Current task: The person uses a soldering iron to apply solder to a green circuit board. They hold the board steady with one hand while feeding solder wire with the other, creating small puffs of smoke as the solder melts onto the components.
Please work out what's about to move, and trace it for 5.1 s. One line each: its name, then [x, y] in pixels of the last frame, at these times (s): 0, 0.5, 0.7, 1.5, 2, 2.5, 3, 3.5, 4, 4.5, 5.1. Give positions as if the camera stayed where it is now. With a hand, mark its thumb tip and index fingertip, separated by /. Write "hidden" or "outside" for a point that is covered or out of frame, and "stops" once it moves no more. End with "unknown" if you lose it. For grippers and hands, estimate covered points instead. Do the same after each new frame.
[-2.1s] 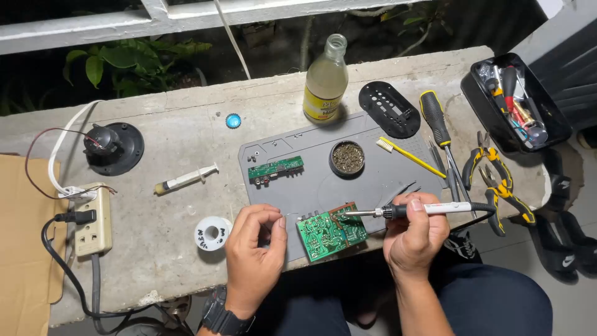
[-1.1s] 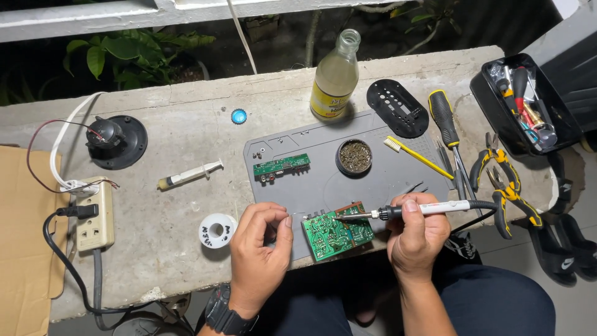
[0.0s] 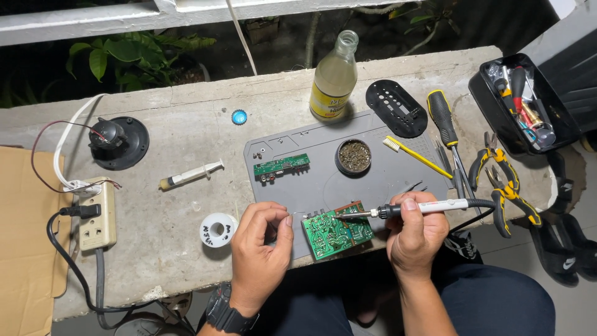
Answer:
thin solder wire: [296, 214] [295, 214] [295, 213] [295, 213] [296, 212] [297, 212] [301, 218] [307, 221] stops
left hand: [285, 218]/[287, 219] [285, 218]/[287, 219] [285, 218]/[287, 219] [285, 218]/[287, 219] [285, 217]/[287, 219] [286, 218]/[287, 218] [292, 222]/[292, 222] [298, 226]/[298, 225] stops

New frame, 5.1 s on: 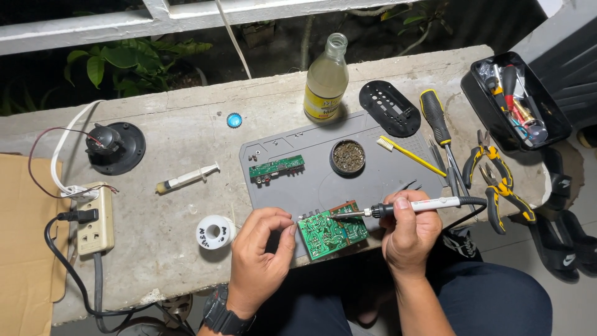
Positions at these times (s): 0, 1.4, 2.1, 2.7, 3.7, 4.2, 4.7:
white and black soldering iron: [399, 208] [409, 204] [409, 203] [409, 208] [413, 209] [407, 210] [404, 207]
thin solder wire: [301, 221] [293, 206] [286, 204] stops
left hand: [291, 226]/[291, 225] [284, 215]/[284, 211] [307, 261]/[292, 246] [318, 260]/[298, 226] [318, 262]/[303, 238] [324, 262]/[299, 226] [320, 268]/[292, 223]
right hand: [401, 199]/[392, 203] [415, 196]/[400, 199] [417, 197]/[404, 196] [418, 201]/[407, 204] [422, 203]/[409, 206] [411, 205]/[402, 206] [410, 200]/[398, 202]

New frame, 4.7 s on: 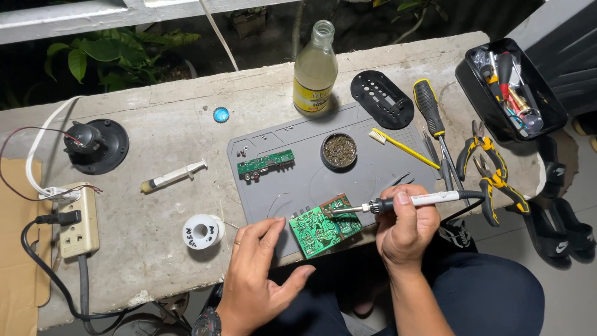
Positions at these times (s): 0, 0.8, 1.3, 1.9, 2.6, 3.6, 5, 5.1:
thin solder wire: [275, 200] [288, 211] [306, 217] [306, 217] [305, 217] [305, 214] [296, 217] [296, 216]
left hand: [311, 266]/[281, 222] [280, 217]/[279, 214] [297, 220]/[296, 226] [298, 221]/[297, 224] [297, 221]/[297, 225] [292, 218]/[293, 216] [285, 221]/[284, 224] [285, 221]/[285, 224]
right hand: [402, 195]/[391, 197] [401, 197]/[391, 199] [397, 199]/[389, 201] stops

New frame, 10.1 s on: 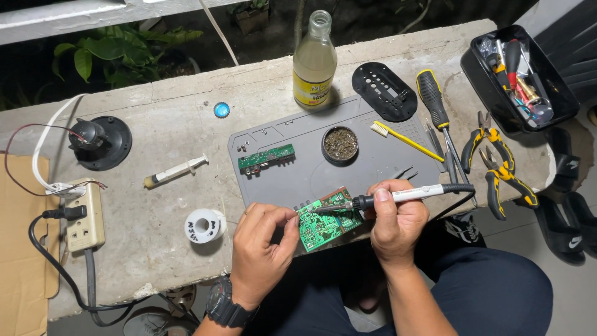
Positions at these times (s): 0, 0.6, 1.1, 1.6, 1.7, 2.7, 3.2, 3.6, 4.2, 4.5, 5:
thin solder wire: [303, 213] [298, 211] [299, 211] [295, 209] [293, 208] [290, 214] [294, 218] stops
left hand: [293, 217]/[292, 219] [288, 215]/[288, 217] [288, 216]/[288, 217] [286, 215]/[284, 208] [282, 215]/[281, 209] [279, 221]/[279, 220] [284, 222]/[283, 225] stops

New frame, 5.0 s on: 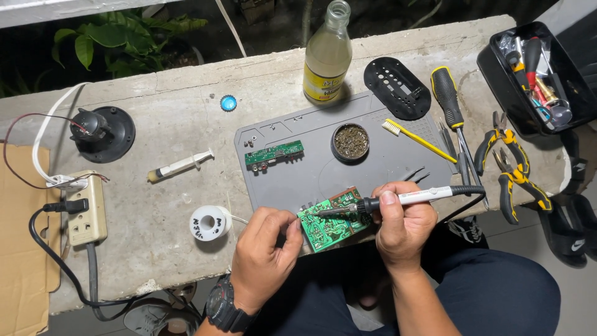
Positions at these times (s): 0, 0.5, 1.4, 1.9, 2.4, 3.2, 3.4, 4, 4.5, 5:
thin solder wire: [304, 217] [304, 216] [296, 210] [295, 215] [290, 216] [294, 218] stops
left hand: [295, 222]/[294, 225] [296, 222]/[295, 223] [283, 218]/[286, 212] [282, 220]/[284, 221] [279, 222]/[279, 218] [282, 223]/[280, 225] stops

